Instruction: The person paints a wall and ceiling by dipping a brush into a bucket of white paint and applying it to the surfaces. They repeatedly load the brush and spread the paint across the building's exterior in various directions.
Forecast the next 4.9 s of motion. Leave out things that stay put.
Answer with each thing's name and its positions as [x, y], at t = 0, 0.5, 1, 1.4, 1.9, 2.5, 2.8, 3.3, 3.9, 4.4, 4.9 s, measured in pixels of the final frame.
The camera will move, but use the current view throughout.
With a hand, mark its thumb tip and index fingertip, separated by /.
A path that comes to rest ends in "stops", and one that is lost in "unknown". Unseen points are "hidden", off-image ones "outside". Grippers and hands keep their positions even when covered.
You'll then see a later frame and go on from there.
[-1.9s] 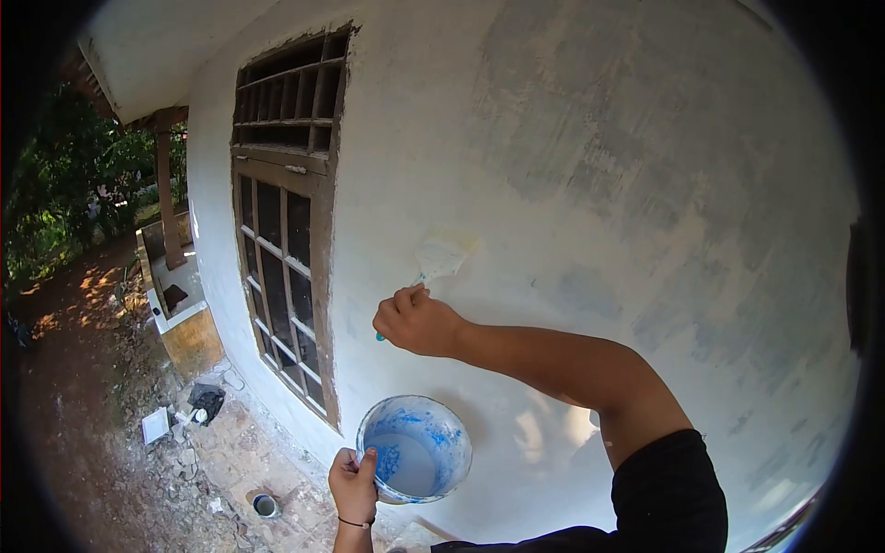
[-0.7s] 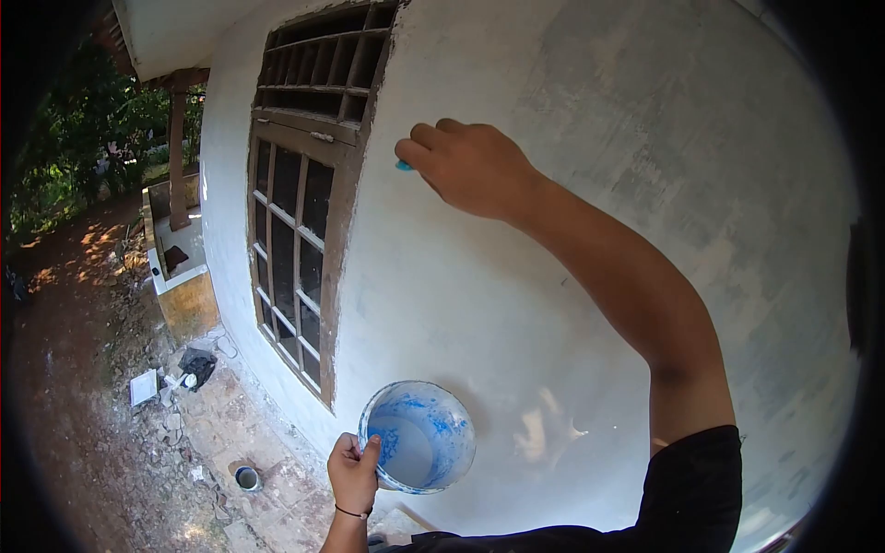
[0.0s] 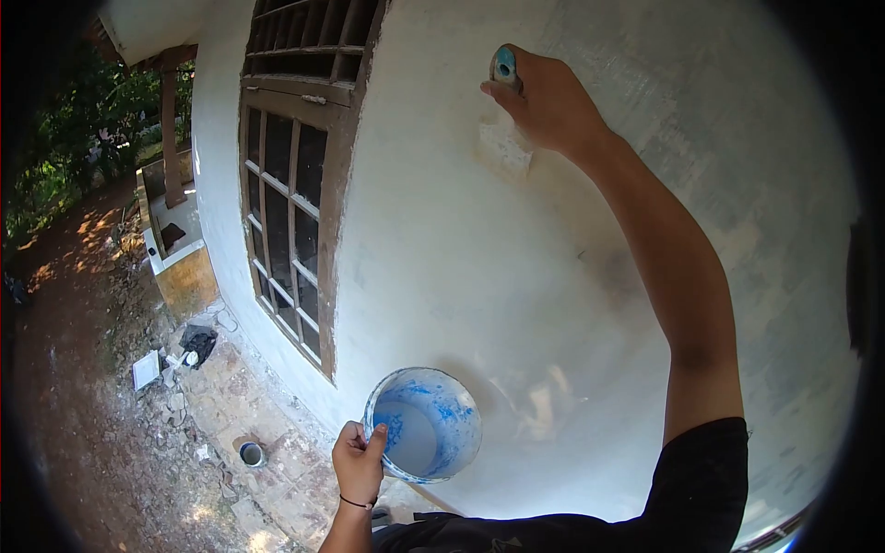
paint bucket with blue patches: [422, 424] [426, 427] [430, 430] [438, 430] [438, 430] [447, 428] [456, 422] [460, 422] [457, 429] stops
paintbrush with teal handle: [506, 116] [468, 214] [543, 185] [550, 168] [566, 159] [563, 158] [533, 170] [521, 174] [519, 228] [503, 290] [561, 407]
right hand: [491, 89]/[510, 86] [444, 260]/[438, 247] [533, 170]/[545, 173] [546, 143]/[566, 144] [571, 125]/[586, 122] [559, 124]/[577, 121] [525, 148]/[536, 130] [515, 153]/[524, 146] [501, 265]/[496, 261] [483, 331]/[483, 323] [579, 391]/[578, 383]

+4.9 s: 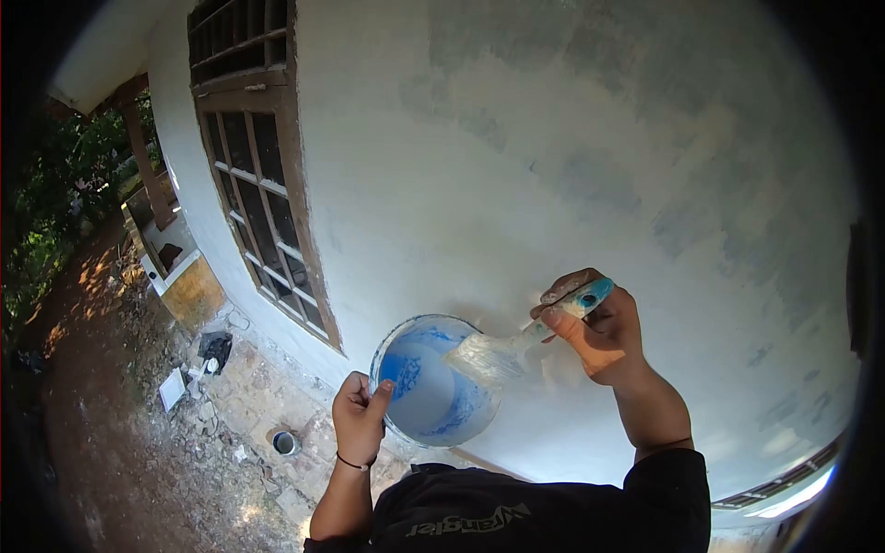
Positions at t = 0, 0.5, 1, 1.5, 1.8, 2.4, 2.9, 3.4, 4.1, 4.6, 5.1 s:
paint bucket with blue patches: [436, 380] [442, 378] [453, 375] [459, 375] [462, 358] [526, 202] [504, 182] [423, 175] [392, 176] [437, 168] [457, 168]
paintbrush with teal handle: [526, 339] [448, 389] [448, 388] [488, 365] [493, 349] outside hidden hidden hidden hidden hidden
left hand: [389, 383]/[371, 401] [406, 391]/[391, 393] [417, 382]/[398, 388] [419, 372]/[399, 387] [414, 349]/[391, 367] [420, 117]/[414, 149] [394, 108]/[392, 143] [328, 141]/[332, 160] [298, 175]/[313, 186] [346, 153]/[335, 185] [371, 157]/[362, 181]
right hand: [542, 317]/[544, 307] [453, 399]/[448, 385] [457, 396]/[457, 386] [497, 354]/[500, 351] [496, 341]/[502, 333] unknown

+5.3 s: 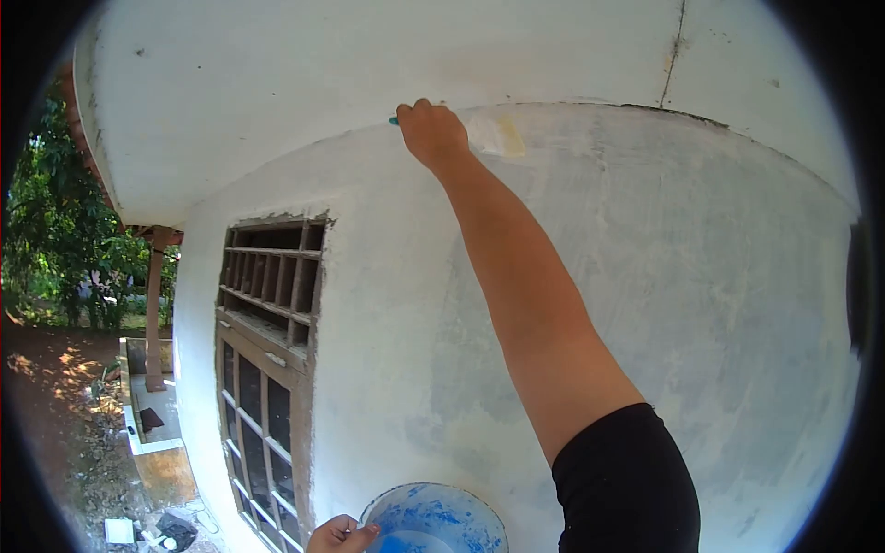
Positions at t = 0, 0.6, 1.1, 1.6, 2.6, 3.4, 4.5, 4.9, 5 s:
paint bucket with blue patches: [433, 525] [446, 539] [452, 541] outside [480, 536] [433, 526] [432, 550] outside outside
paintbrush with teal handle: [473, 133] [538, 88] [530, 250] outside [500, 510] [546, 109] [461, 502] outside outside
left hand: [368, 526]/[367, 541] [382, 533]/[375, 550] [391, 527]/[373, 546] [407, 544]/outside [421, 514]/[408, 530] [365, 503]/[370, 510] [379, 530]/[358, 546] [390, 551]/outside outside
right hand: [411, 119]/[413, 117] [536, 41]/[554, 53] [566, 144]/[567, 165] outside/[458, 548] [494, 504]/[497, 492] [531, 65]/[552, 62] [474, 489]/[477, 474] outside outside

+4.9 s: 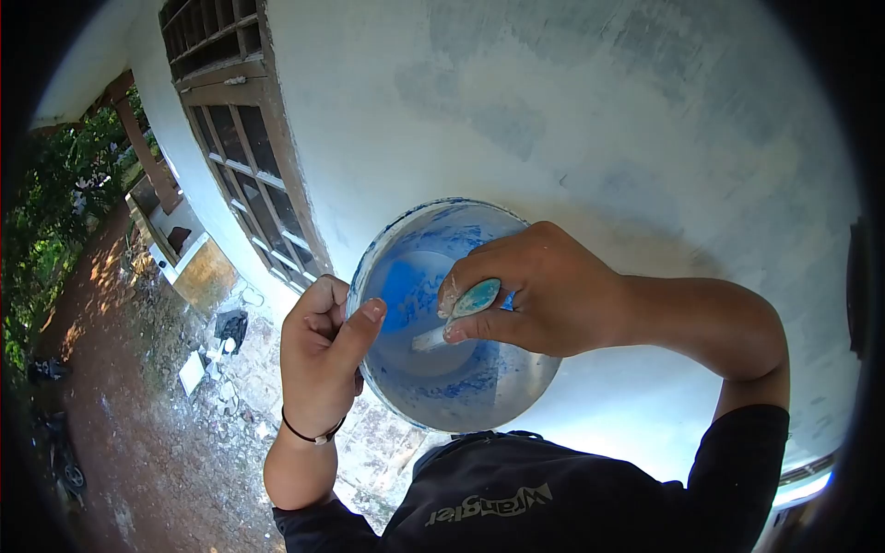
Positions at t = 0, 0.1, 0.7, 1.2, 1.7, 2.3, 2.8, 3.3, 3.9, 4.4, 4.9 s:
paint bucket with blue patches: [448, 315] [457, 323] [475, 338] [459, 307] [428, 273] [428, 286] [433, 314] [434, 352] [459, 423] [434, 404] [430, 388]
paintbrush with teal handle: [451, 321] [454, 330] [484, 342] [651, 65] hidden hidden hidden hidden outside hidden hidden
left hand: [374, 298]/[354, 322] [381, 306]/[361, 330] [403, 321]/[383, 345] [379, 289]/[363, 320] [348, 281]/[340, 313] [354, 292]/[347, 315] [358, 316]/[347, 344] [366, 362]/[359, 385] [396, 430]/[388, 443] [376, 421]/[372, 430] [377, 410]/[373, 417]
right hand: [458, 343]/[454, 310] [459, 350]/[454, 319] [487, 356]/[483, 325] [644, 48]/[649, 45] unknown

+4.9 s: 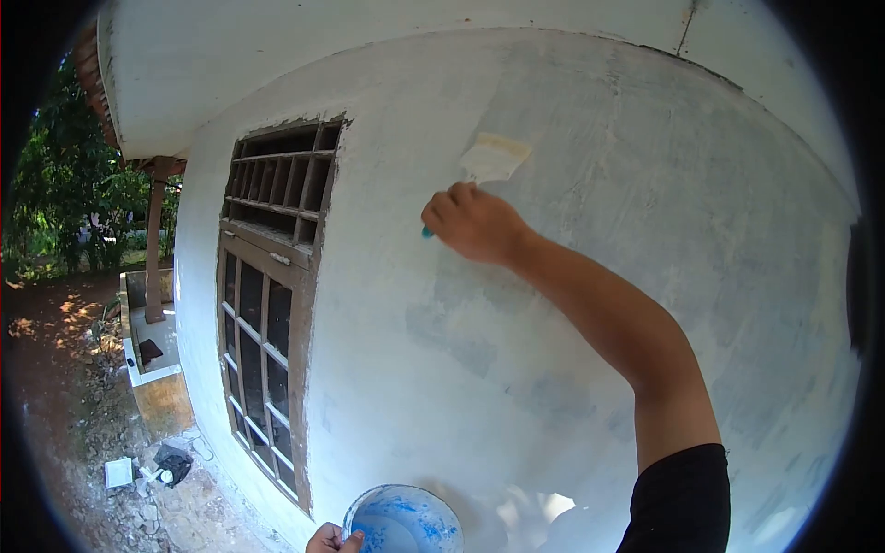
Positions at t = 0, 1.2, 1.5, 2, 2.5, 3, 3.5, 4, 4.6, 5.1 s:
paint bucket with blue patches: [402, 523] [448, 551] [466, 552] [461, 550] outside outside outside outside outside outside
paintbrush with teal handle: [474, 177] [469, 551] outside outside [451, 532] [431, 552] [424, 548] outside [416, 552] [417, 544]
left hand: [355, 534]/[352, 538] outside outside outside outside outside outside outside outside outside
right hand: [449, 219]/[444, 207] outside/[473, 547] outside outside [456, 530]/[454, 528] [436, 549]/[435, 546] outside/[428, 552] outside outside/[422, 552] outside/[423, 549]

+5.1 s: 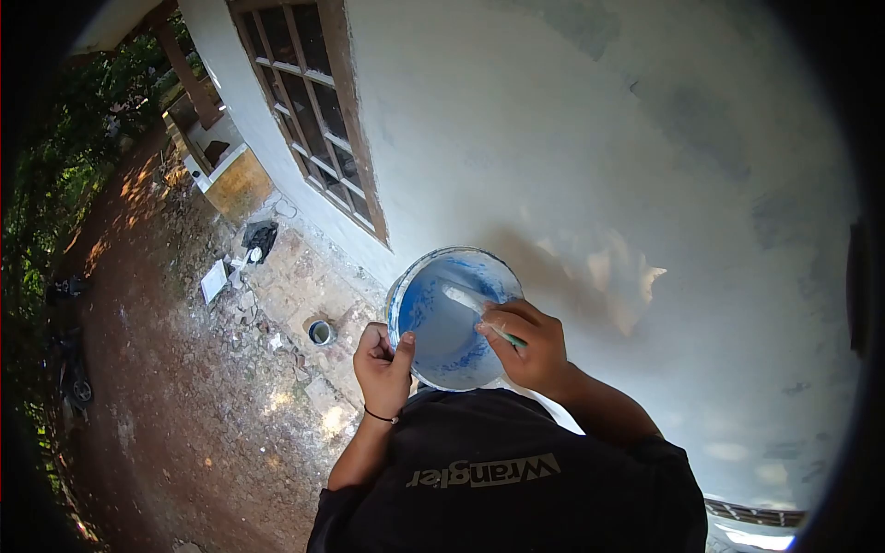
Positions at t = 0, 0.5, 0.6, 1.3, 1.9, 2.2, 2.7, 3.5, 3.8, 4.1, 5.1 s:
paint bucket with blue patches: [454, 318] [448, 317] [450, 316] [461, 301] [464, 179] [467, 153] [415, 122] [389, 117] [415, 113] [413, 131] [434, 193]
paintbrush with teal handle: [483, 308] [477, 320] [480, 311] [525, 301] hidden hidden hidden hidden hidden hidden outside
left hand: [409, 331]/[397, 344] [399, 326]/[387, 338] [401, 326]/[388, 337] [400, 302]/[381, 322] [358, 166]/[339, 192] [367, 160]/[348, 181] [327, 152]/[325, 155] [305, 149]/[297, 174] [319, 139]/[310, 170] [323, 152]/[319, 172] [365, 199]/[345, 221]
right hand: [486, 327]/[489, 316] [486, 321]/[489, 315] [486, 323]/[489, 317] [550, 307]/[555, 298] unknown

